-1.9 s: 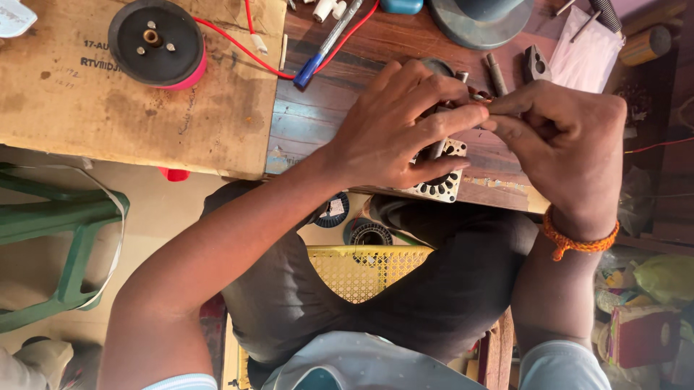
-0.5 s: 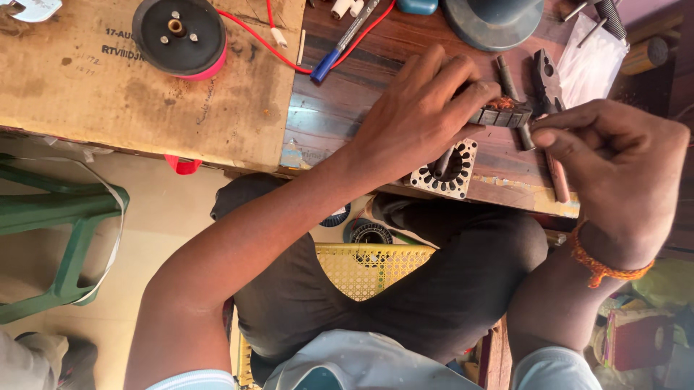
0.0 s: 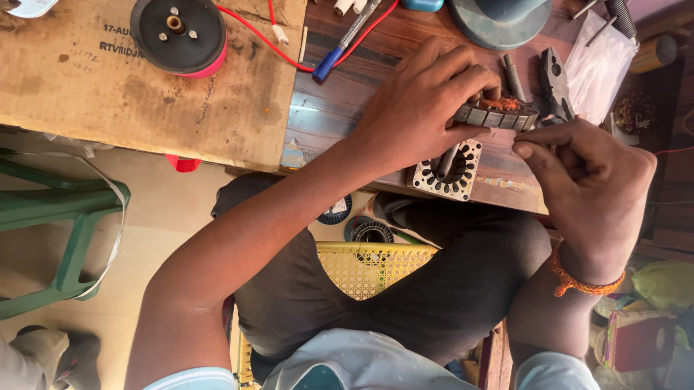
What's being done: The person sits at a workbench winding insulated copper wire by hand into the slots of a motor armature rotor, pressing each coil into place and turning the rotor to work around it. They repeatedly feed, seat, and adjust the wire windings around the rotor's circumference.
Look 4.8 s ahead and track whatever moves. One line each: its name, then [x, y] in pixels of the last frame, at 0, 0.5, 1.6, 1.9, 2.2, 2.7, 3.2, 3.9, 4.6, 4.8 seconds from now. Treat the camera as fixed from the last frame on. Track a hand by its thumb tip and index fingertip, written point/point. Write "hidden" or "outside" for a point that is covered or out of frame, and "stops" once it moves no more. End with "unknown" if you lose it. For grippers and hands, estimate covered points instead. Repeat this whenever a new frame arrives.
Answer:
round slotted motor armature with copper coils and shaft: [486, 113] [485, 113] [481, 108] [476, 107] [472, 97] [474, 102] [483, 109] [489, 111] [483, 100] [490, 104]
thin copper winding wire: [513, 140] [492, 154] [490, 169] [507, 115] [495, 82] [501, 70] [543, 64] [482, 147] [500, 165] [516, 126]
left hand: [484, 134]/[492, 85] [483, 135]/[485, 90] [465, 122]/[486, 89] [464, 122]/[482, 84] [460, 140]/[462, 127] [461, 142]/[478, 122] [455, 141]/[445, 131] [457, 151]/[492, 133] [475, 129]/[478, 109] [471, 120]/[460, 114]
right hand: [519, 146]/[528, 138] [506, 155]/[508, 148] [505, 171]/[505, 159] [518, 116]/[526, 112] [507, 79]/[511, 76] [510, 72]/[512, 66] [548, 67]/[553, 68] [489, 151]/[495, 148] [512, 164]/[516, 152] [534, 129]/[537, 121]

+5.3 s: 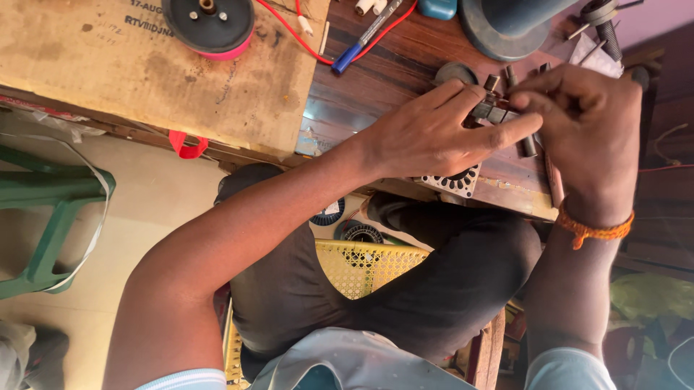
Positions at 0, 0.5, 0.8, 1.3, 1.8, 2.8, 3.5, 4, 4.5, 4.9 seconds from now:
round slotted motor armature with copper coils and shaft: [488, 109] [486, 125] [482, 124] [484, 123] [480, 123] [482, 112] [471, 109] [475, 124] stops
thin copper winding wire: [507, 97] [515, 75] [536, 131] [517, 147] [467, 165] [495, 158] [488, 97] [496, 78] [508, 136] [509, 143]
left hand: [487, 128]/[530, 112] [458, 153]/[444, 144] [454, 161]/[446, 155] [464, 160]/[450, 157] [442, 164]/[463, 150] [468, 137]/[503, 112] [461, 143]/[473, 128] [452, 142]/[443, 136] [443, 154]/[448, 149] [448, 156]/[451, 152]
right hand: [525, 97]/[523, 88] [523, 73]/[527, 70] [549, 128]/[552, 121] [536, 152]/[534, 138] [475, 168]/[475, 162] [506, 159]/[509, 152] [504, 96]/[505, 92] [507, 81]/[511, 71] [517, 140]/[524, 129] [519, 144]/[525, 138]

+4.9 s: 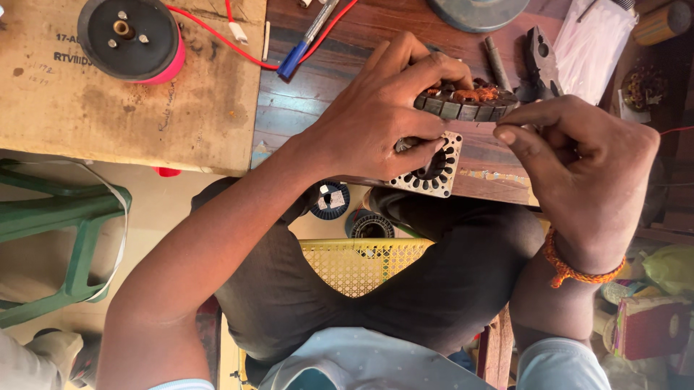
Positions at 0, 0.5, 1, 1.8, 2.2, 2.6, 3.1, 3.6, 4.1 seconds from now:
thin copper winding wire: [494, 127] [451, 139] [422, 168] [477, 105] [465, 68] [482, 50] [501, 108] [453, 149] [475, 155]
left hand: [431, 146]/[434, 142] [430, 153]/[424, 145] [429, 134]/[449, 126] [435, 114]/[457, 85] [434, 110]/[455, 95] [433, 122]/[423, 116] [436, 140]/[428, 138] [426, 148]/[433, 139] [447, 132]/[469, 105]
right hand: [506, 127]/[511, 120] [479, 147]/[463, 137] [441, 179]/[427, 166] [488, 106]/[496, 99] [483, 63]/[484, 57] [496, 53]/[500, 41] [513, 111]/[520, 100] [457, 151]/[464, 145] [477, 158]/[481, 146]

